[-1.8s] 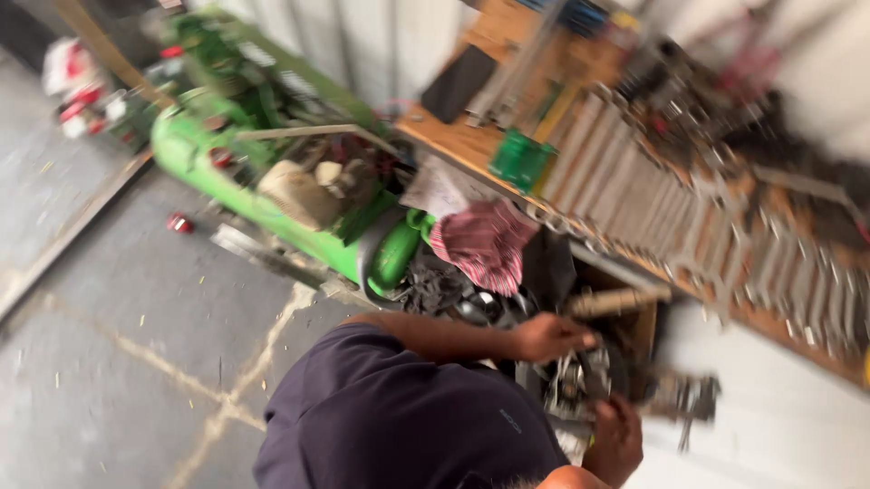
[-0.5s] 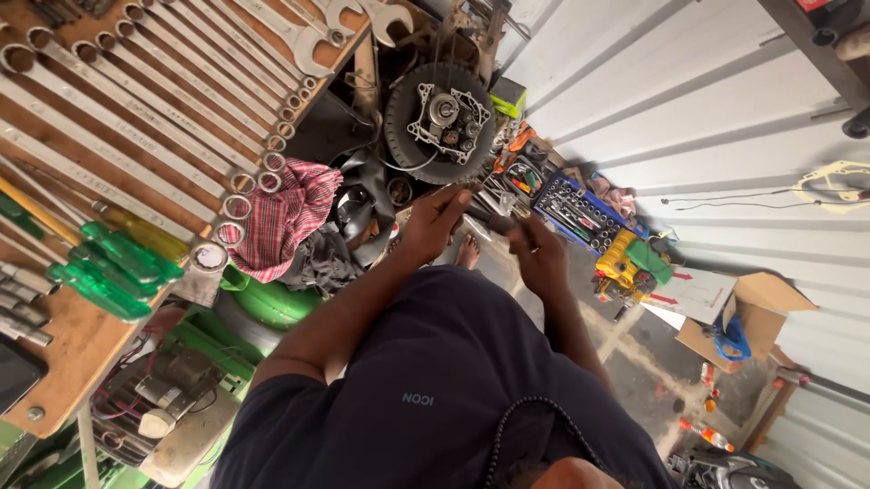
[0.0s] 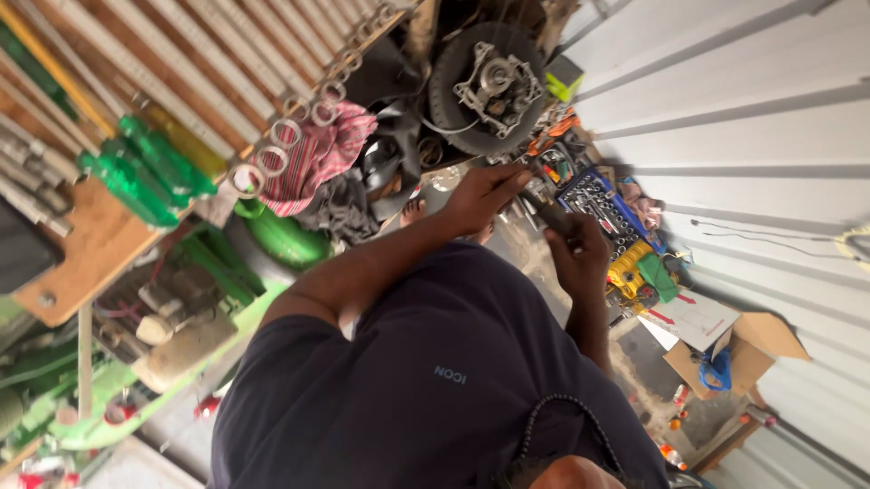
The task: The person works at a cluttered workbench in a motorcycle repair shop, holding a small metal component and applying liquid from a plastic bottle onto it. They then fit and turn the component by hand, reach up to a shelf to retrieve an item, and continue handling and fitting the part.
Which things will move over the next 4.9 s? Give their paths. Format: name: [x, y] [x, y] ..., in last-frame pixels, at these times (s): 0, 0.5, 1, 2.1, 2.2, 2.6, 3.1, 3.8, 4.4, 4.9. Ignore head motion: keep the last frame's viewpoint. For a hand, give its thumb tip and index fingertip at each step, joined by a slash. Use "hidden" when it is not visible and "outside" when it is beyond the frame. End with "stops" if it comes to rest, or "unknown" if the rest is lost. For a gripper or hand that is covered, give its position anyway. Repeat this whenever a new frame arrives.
dark cylindrical threaded puller tool: [548, 213] [537, 213] [536, 215] [541, 217] [543, 219] [543, 218] [541, 215] [552, 221] [585, 247] [590, 254]
left hand: [524, 178]/[534, 168] [515, 179]/[527, 174] [518, 182]/[533, 178] [526, 185]/[541, 182] [524, 185]/[540, 181] [525, 186]/[539, 181] [526, 183]/[539, 183] [548, 207]/[567, 186] [558, 246]/[587, 244] [559, 258]/[571, 246]
right hand: [548, 232]/[560, 220] [544, 228]/[556, 221] [550, 230]/[554, 225] [553, 231]/[555, 233] [549, 234]/[559, 229] [551, 234]/[561, 229] [551, 228]/[552, 227] [568, 229]/[547, 225] [577, 268]/[594, 240] [582, 277]/[606, 252]

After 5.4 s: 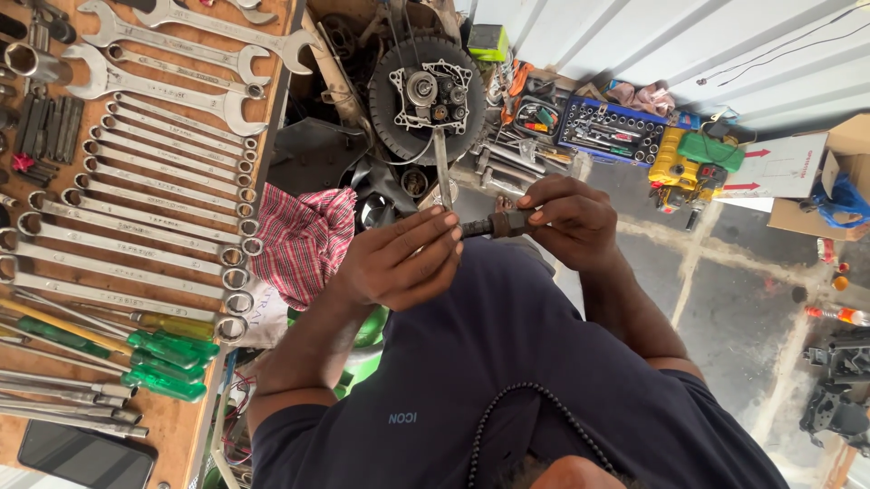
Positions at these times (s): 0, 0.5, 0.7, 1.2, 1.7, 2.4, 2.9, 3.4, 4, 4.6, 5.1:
dark cylindrical threaded puller tool: [499, 224] [501, 219] [503, 216] [505, 209] [513, 210] [511, 211] [507, 200] [505, 200] [501, 204] [501, 204] [489, 204]
thin steel rod: [444, 183] [445, 178] [446, 176] [455, 165] [464, 165] [463, 167] hidden hidden [464, 239] [460, 235] [449, 224]
left hand: [455, 242]/[454, 246] [459, 237]/[456, 245] [462, 231]/[457, 240] [467, 225]/[465, 236] [476, 221]/[471, 235] [476, 221]/[471, 236] [468, 215]/[467, 205] [473, 220]/[462, 194] [463, 206]/[463, 195] [460, 204]/[463, 192] [453, 194]/[457, 182]
right hand: [522, 228]/[535, 218] [526, 223]/[537, 212] [522, 225]/[532, 200] [535, 218]/[541, 209] [532, 217]/[532, 185] [525, 223]/[526, 189] [519, 217]/[525, 182] [523, 212]/[531, 182] [529, 199]/[529, 201] [518, 210]/[524, 190] [518, 208]/[523, 215]

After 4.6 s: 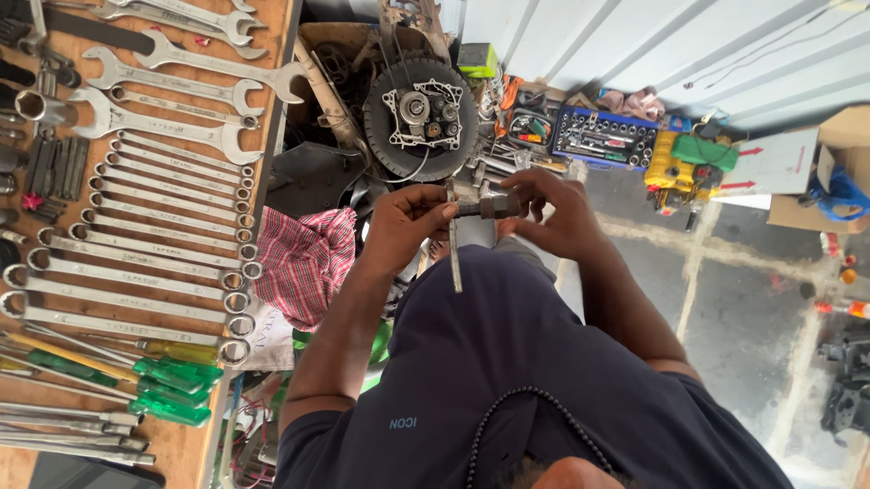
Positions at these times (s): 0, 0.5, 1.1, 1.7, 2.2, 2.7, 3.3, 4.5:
dark cylindrical threaded puller tool: [489, 206] [480, 207] [466, 200] [473, 200] [480, 179] [507, 145] [516, 157] [505, 200]
thin steel rod: [453, 239] [442, 229] [433, 217] [440, 210] [452, 201] [470, 163] [489, 183] [481, 222]
left hand: [450, 208]/[453, 196] [443, 199]/[447, 188] [438, 194]/[438, 183] [443, 220]/[434, 195] [448, 196]/[445, 173] [468, 165]/[465, 142] [489, 173]/[482, 150] [484, 218]/[479, 195]
right hand: [505, 211]/[511, 191] [509, 209]/[515, 216] [488, 208]/[488, 202] [495, 212]/[500, 184] [511, 175]/[512, 172] [517, 156]/[513, 134] [541, 166]/[544, 140] [523, 206]/[519, 177]

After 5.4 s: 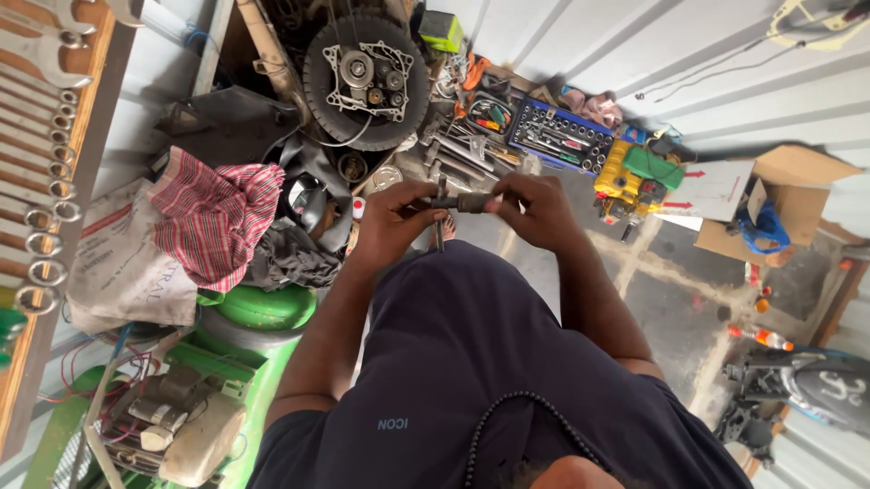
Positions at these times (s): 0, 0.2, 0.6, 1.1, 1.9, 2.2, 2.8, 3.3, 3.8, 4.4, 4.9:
left hand: [440, 217]/[437, 191] [441, 216]/[437, 191] [443, 216]/[439, 190] [442, 213]/[440, 190] [441, 211]/[438, 185] [440, 213]/[440, 187] [443, 214]/[442, 188] [444, 213]/[444, 187] [444, 213]/[444, 187] [430, 203]/[434, 180] [440, 219]/[442, 194]
right hand: [489, 206]/[497, 195] [484, 218]/[493, 190] [490, 212]/[493, 192] [495, 202]/[497, 193] [485, 201]/[490, 191] [483, 209]/[487, 191] [474, 220]/[483, 183] [493, 199]/[495, 195] [478, 215]/[486, 190] [470, 227]/[484, 185] [476, 207]/[479, 212]

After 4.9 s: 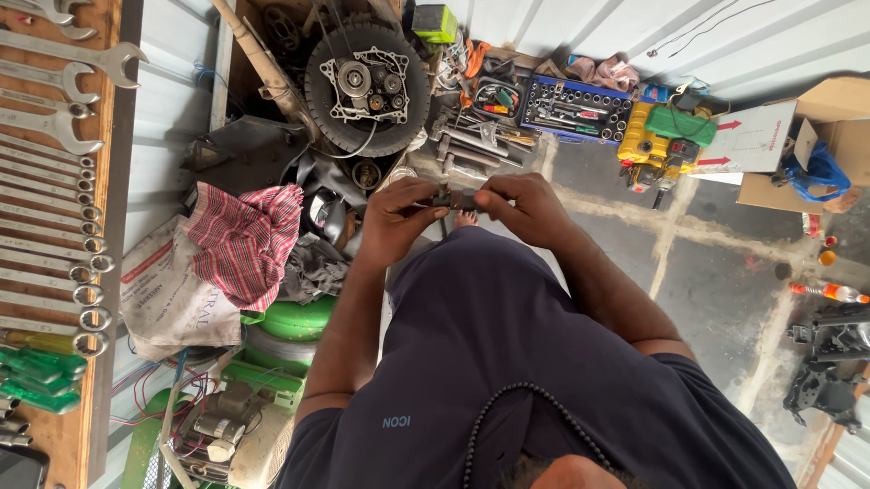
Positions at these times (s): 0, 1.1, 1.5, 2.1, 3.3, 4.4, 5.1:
dark cylindrical threaded puller tool: [459, 200] [464, 198] [466, 198] [466, 202] [469, 198] [476, 184] [475, 131]
thin steel rod: [443, 211] [443, 211] [440, 211] [441, 214] [442, 213] [450, 200] [441, 146]
left hand: [443, 215]/[442, 189] [445, 213]/[441, 186] [444, 213]/[440, 187] [446, 217]/[442, 191] [444, 215]/[440, 188] [456, 199]/[455, 172] [449, 141]/[452, 112]
right hand: [477, 199]/[483, 203] [486, 196]/[487, 210] [482, 216]/[481, 187] [491, 198]/[487, 215] [504, 188]/[503, 213] [501, 192]/[499, 172] [482, 159]/[497, 115]

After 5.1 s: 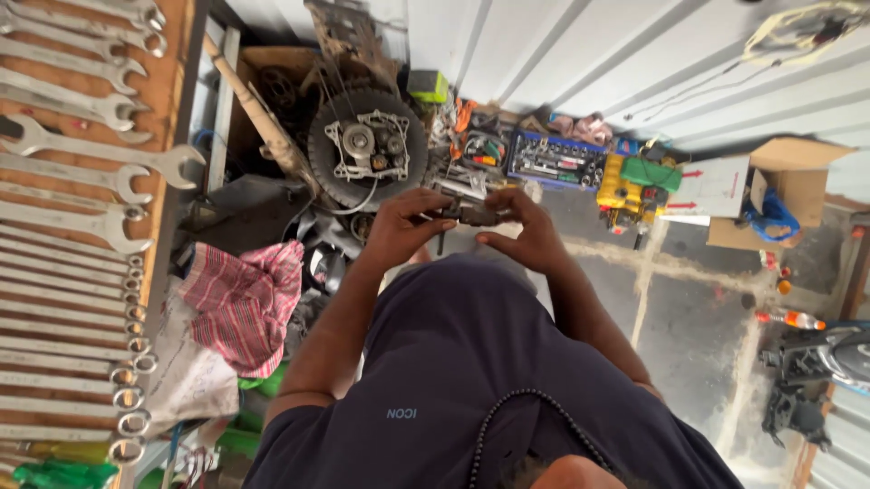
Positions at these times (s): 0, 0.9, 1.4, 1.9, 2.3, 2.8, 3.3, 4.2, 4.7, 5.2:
dark cylindrical threaded puller tool: [473, 215] [488, 182] [491, 177] [490, 182] [486, 170] [490, 132] outside outside outside outside
thin steel rod: [443, 230] [457, 198] [460, 193] [461, 195] [458, 170] [454, 143] [423, 200] [417, 196] [413, 193] [407, 192]
left hand: [451, 226]/[452, 200] [467, 190]/[470, 165] [469, 187]/[472, 162] [472, 188]/[477, 164] [475, 180]/[487, 156] [459, 156]/[461, 138] [431, 207]/[424, 199] [424, 197]/[425, 192] [423, 193]/[422, 188] [418, 189]/[417, 185]
right hand: [480, 238]/[491, 199] [498, 194]/[505, 176] [538, 161]/[516, 165] [505, 184]/[499, 178] [487, 195]/[490, 194] [502, 144]/[490, 144] outside outside outside outside

